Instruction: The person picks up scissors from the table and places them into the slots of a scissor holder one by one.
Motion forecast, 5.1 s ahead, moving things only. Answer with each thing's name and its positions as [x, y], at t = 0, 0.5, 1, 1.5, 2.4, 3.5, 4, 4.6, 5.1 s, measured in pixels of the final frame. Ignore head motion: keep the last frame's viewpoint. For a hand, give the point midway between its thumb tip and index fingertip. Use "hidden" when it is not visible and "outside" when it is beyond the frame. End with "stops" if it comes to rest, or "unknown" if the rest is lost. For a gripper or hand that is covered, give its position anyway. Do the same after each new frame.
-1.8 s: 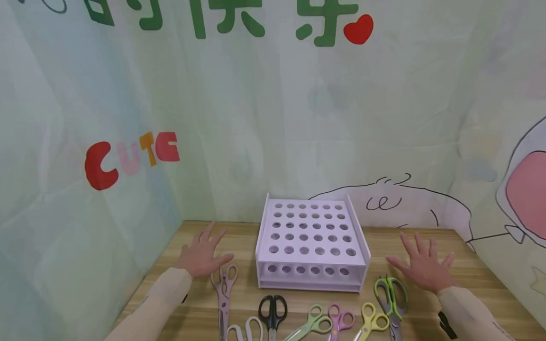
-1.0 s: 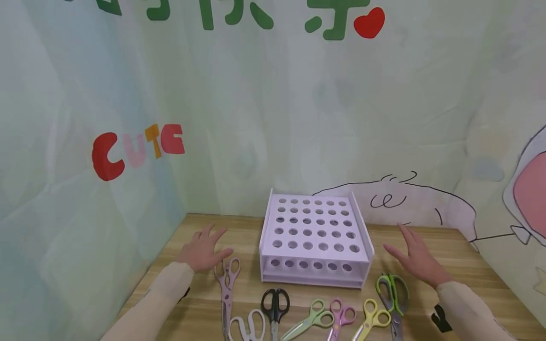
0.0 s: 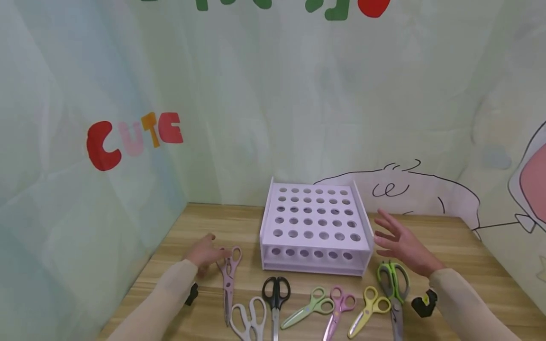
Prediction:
mauve kitchen scissors: [229, 280] [229, 280] [228, 279] [224, 278] [225, 270] [227, 258] [226, 254] [225, 244] [226, 232]
left hand: [212, 243] [215, 253] [219, 259] [220, 258] [219, 244] [217, 232] [216, 226] [213, 214] [213, 201]

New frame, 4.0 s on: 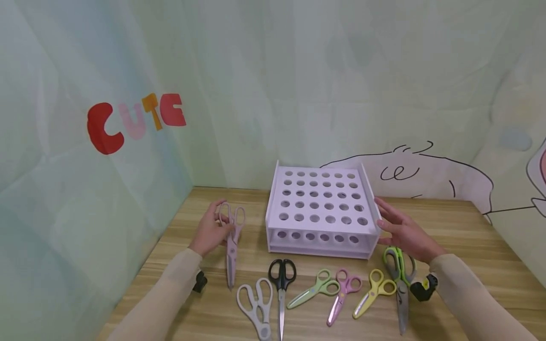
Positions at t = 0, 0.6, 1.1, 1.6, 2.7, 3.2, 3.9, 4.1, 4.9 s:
mauve kitchen scissors: [232, 239] [231, 229] [232, 218] [244, 214] [256, 187] [261, 185] [271, 189] [273, 190] [280, 197]
left hand: [221, 211] [219, 200] [218, 187] [227, 181] [229, 160] [233, 159] [250, 164] [253, 164] [265, 173]

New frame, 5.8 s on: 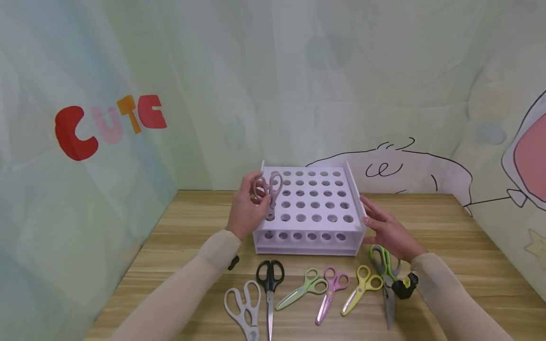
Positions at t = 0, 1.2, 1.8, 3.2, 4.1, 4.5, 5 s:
left hand: [257, 185] [248, 184] [236, 193] [238, 254] [236, 281] [237, 287] [238, 289]

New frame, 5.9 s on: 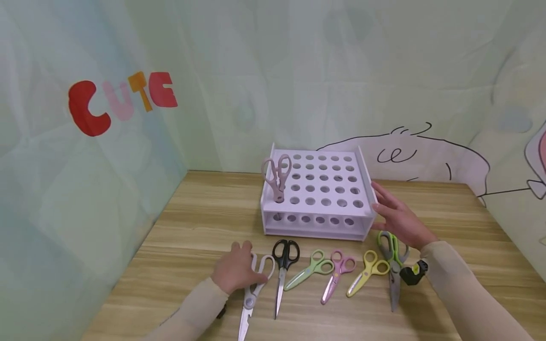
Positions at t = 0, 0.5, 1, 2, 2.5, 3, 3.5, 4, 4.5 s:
white kitchen scissors: [251, 293] [248, 288] [256, 279] [254, 257] [259, 243] [264, 224] [269, 209] [278, 194] [289, 182]
left hand: [249, 263] [250, 259] [248, 254] [239, 229] [239, 214] [239, 198] [243, 184] [252, 169] [262, 159]

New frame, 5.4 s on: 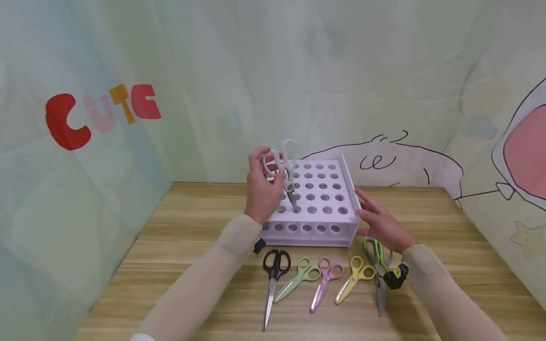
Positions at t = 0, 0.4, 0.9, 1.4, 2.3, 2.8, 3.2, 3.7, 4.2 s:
white kitchen scissors: [287, 180] [292, 186] [296, 195] [298, 196] stops
left hand: [266, 160] [274, 166] [280, 175] [284, 180] [283, 180] [280, 183] [271, 188] [259, 203] [259, 221]

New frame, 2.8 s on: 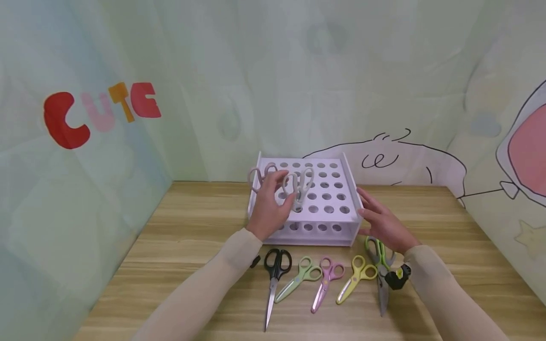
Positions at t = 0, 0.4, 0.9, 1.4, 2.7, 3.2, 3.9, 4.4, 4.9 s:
black-handled scissors: [275, 278] [275, 278] [275, 278] [275, 278] [275, 278] [275, 277] [276, 277] [277, 274] [278, 262]
left hand: [281, 183] [272, 187] [260, 202] [260, 221] [270, 250] [270, 256] [272, 255] [274, 255] [274, 241]

